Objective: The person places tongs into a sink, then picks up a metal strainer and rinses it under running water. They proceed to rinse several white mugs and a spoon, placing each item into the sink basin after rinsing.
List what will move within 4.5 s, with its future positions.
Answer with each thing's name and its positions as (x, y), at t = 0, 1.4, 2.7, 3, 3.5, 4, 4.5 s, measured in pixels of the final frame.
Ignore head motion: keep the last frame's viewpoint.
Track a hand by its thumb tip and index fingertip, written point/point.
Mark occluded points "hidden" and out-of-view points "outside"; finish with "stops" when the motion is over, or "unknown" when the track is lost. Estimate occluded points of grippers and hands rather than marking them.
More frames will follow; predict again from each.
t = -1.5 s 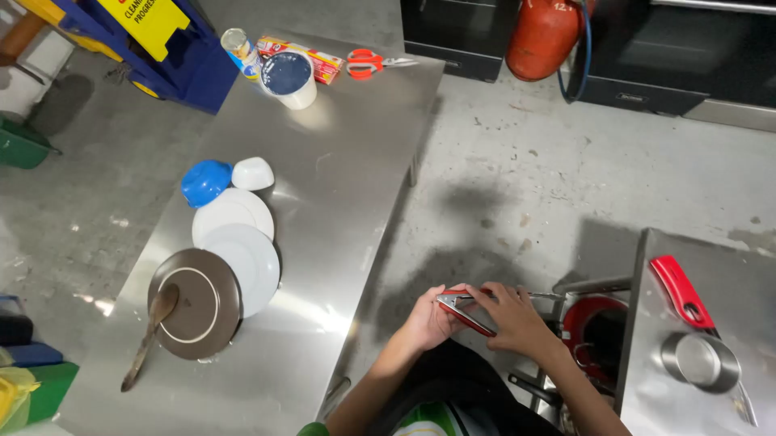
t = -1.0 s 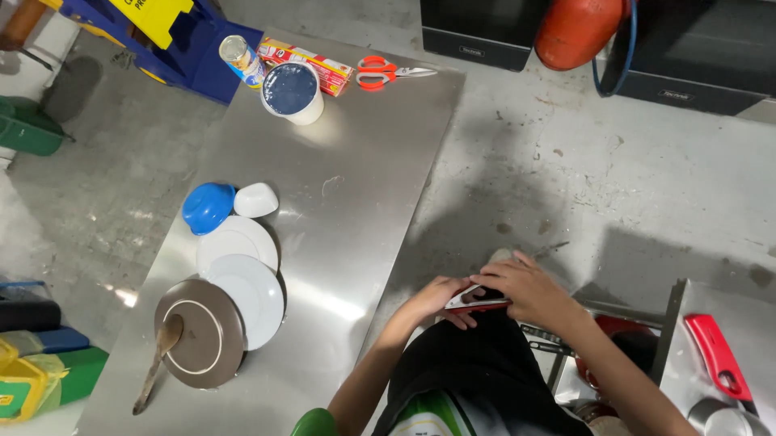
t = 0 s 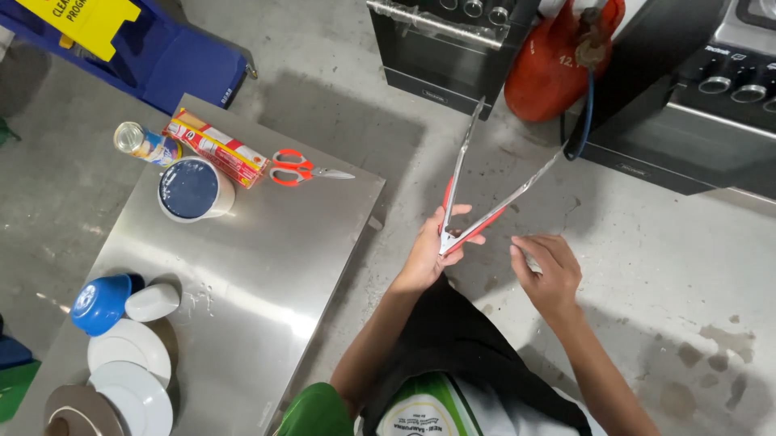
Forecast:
metal tongs with red grips: (479, 200) outside outside outside outside outside outside
left hand: (440, 205)/(469, 204) outside outside outside outside outside outside
right hand: (511, 246)/(514, 237) outside outside outside outside outside outside

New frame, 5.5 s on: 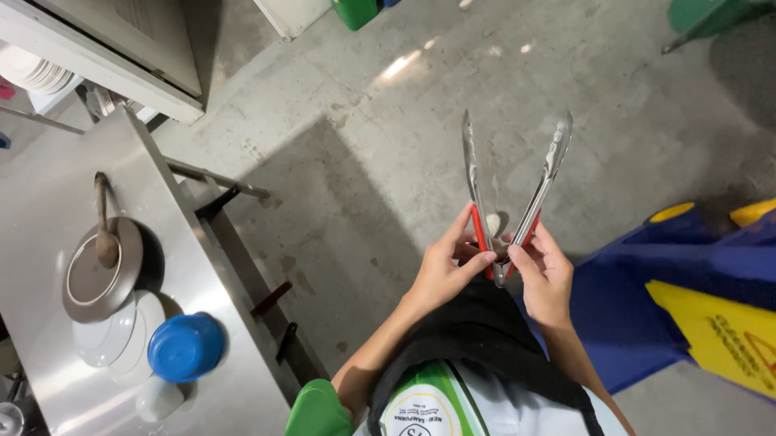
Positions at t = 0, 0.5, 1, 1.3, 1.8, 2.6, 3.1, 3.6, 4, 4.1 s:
metal tongs with red grips: (504, 203) (642, 13) outside outside outside outside outside outside outside outside
left hand: (491, 258)/(469, 206) (615, 74)/(588, 28) (737, 2)/outside outside outside outside outside outside outside outside
right hand: (511, 247)/(529, 216) (626, 83)/(643, 51) (717, 36)/(762, 23) outside outside outside outside outside outside outside

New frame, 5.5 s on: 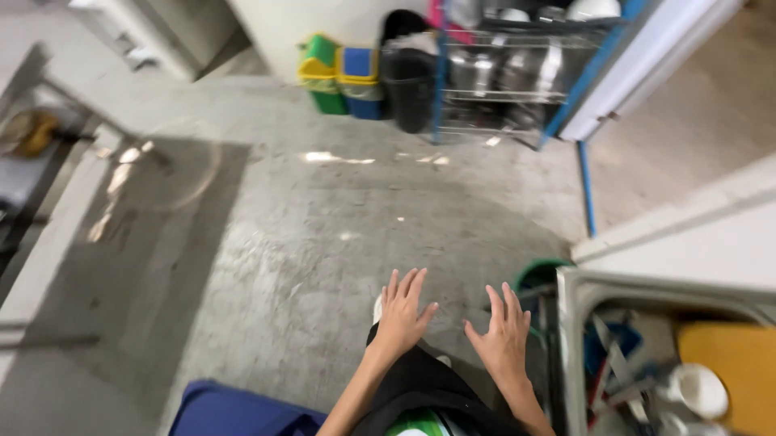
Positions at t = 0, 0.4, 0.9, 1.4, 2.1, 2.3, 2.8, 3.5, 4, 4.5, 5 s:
left hand: (434, 308)/(423, 271) (337, 271)/(316, 244) (231, 240)/(205, 221) (192, 198)/(165, 187) (154, 97)/(128, 92) (145, 86)/(120, 80) (82, 36)/(60, 30) outside outside outside outside
right hand: (467, 325)/(489, 289) (371, 276)/(380, 235) (267, 234)/(268, 193) (223, 181)/(216, 144) (170, 82)/(159, 50) (162, 77)/(150, 44) (96, 21)/outside outside outside outside outside

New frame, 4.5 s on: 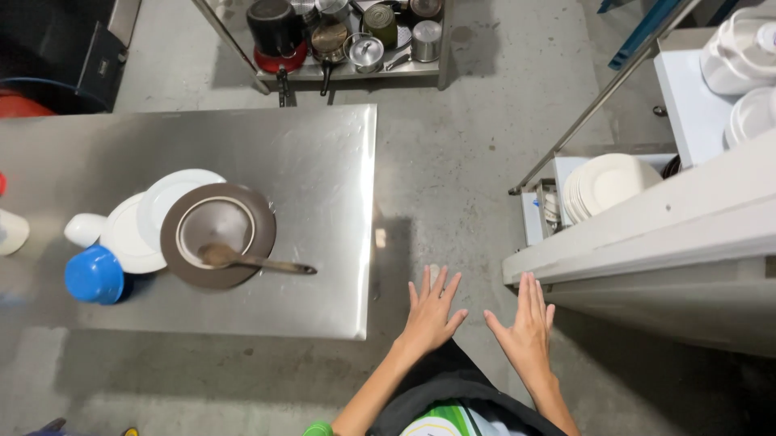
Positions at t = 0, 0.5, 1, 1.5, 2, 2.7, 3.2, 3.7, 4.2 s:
left hand: (464, 313)/(456, 275) (444, 182)/(431, 155) (426, 106)/(408, 87) outside outside outside outside outside outside
right hand: (487, 317)/(525, 276) (476, 174)/(504, 132) (440, 89)/(449, 49) outside outside outside outside outside outside

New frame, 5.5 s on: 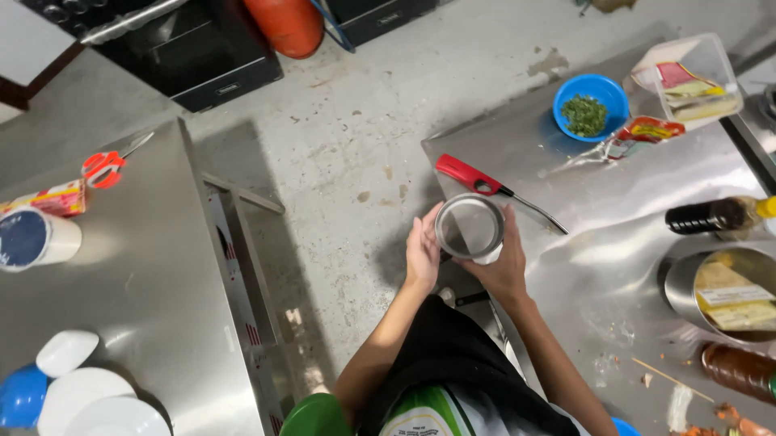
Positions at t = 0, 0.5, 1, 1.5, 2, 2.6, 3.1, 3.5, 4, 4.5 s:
small round metal strainer: (469, 226) (404, 242) (306, 166) (252, 125) (193, 51) (158, 20) (85, 19) (26, 51) outside outside
left hand: (414, 218)/(442, 202) (345, 245)/(368, 227) (231, 164)/(253, 148) (177, 128)/(199, 112) (112, 45)/(134, 30) (84, 12)/outside (9, 15)/(24, 8) outside outside outside
right hand: (452, 259)/(511, 207) (392, 272)/(415, 210) (286, 186)/(299, 122) (216, 133)/(223, 69) (165, 43)/outside outside outside outside outside outside

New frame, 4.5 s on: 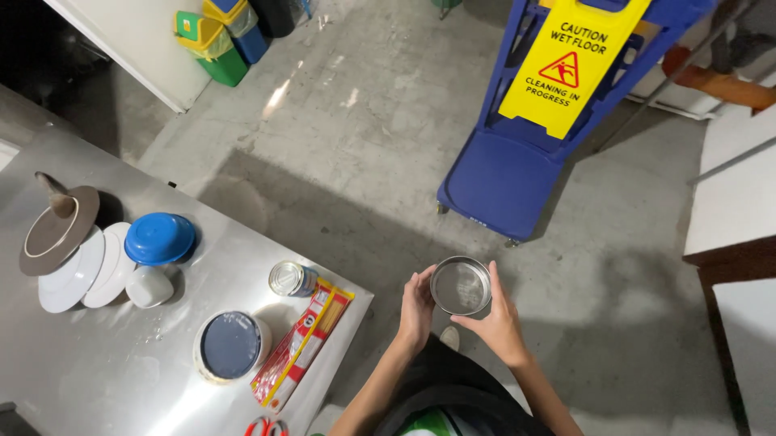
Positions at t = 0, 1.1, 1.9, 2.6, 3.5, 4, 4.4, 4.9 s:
small round metal strainer: (461, 286) (419, 77) outside outside outside outside outside outside
left hand: (415, 276)/(441, 267) (398, 76)/(402, 74) outside outside outside outside outside outside
right hand: (454, 321)/(495, 264) (420, 102)/(440, 51) outside outside outside outside outside outside

